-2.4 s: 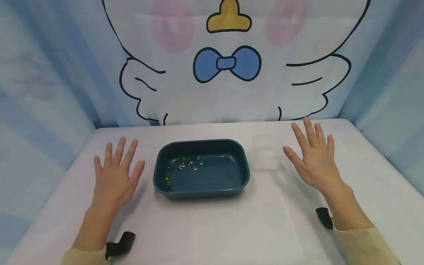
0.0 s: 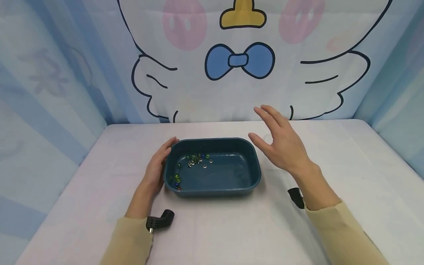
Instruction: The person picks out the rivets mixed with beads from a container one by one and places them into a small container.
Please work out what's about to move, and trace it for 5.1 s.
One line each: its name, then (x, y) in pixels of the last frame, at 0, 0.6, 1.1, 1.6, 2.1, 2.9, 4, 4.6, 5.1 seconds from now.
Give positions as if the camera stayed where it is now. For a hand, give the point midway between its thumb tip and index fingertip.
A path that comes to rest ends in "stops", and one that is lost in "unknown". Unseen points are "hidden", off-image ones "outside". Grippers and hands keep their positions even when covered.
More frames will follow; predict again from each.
right hand: (255, 123) (236, 122) (231, 117) (224, 113) (211, 120) (197, 125) (192, 144) (190, 153) (194, 159)

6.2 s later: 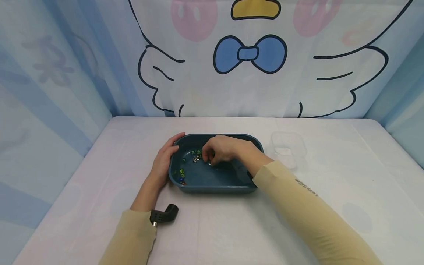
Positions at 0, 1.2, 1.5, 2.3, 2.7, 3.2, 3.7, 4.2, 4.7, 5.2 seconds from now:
small silver rivet: (209, 163) (209, 165) (208, 165) (205, 156) (208, 150) (211, 141) (228, 135) (245, 130) (263, 130) (272, 131)
right hand: (210, 163) (211, 165) (210, 164) (209, 155) (212, 150) (214, 141) (231, 134) (248, 130) (266, 130) (275, 130)

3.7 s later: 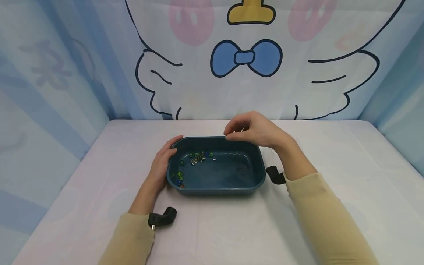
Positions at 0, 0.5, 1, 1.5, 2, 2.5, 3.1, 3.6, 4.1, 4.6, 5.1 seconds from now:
small silver rivet: (225, 137) (242, 133) (260, 132) (268, 133) (278, 134) (282, 138) (284, 143) (283, 145) (276, 157) stops
right hand: (228, 136) (245, 132) (263, 132) (271, 132) (279, 134) (283, 137) (285, 142) (284, 142) (283, 136) (281, 132) (271, 133)

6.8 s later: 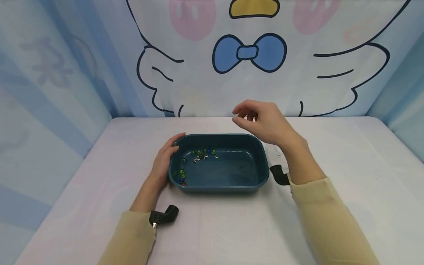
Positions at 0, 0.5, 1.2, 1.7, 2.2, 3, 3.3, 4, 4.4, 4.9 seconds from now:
right hand: (236, 118) (226, 117) (217, 122) (211, 128) (210, 134) (209, 146) (212, 151) (216, 155) stops

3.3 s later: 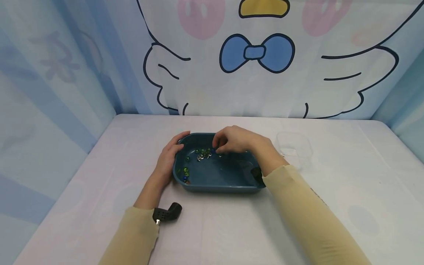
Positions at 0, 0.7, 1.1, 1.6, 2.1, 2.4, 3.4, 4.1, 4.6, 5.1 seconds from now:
right hand: (217, 150) (220, 154) (220, 156) (219, 155) (220, 155) (221, 157) (219, 160) (219, 161) (216, 158) (214, 152)

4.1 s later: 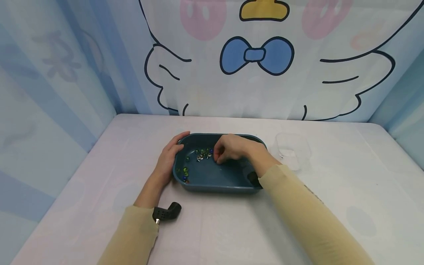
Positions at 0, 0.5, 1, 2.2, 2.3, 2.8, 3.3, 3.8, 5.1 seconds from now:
small silver rivet: (217, 163) (213, 160) (212, 154) (218, 141) (221, 139) (237, 136) (267, 137) (284, 138) (293, 143)
right hand: (219, 161) (216, 158) (214, 152) (221, 140) (224, 139) (240, 137) (269, 138) (287, 139) (293, 142)

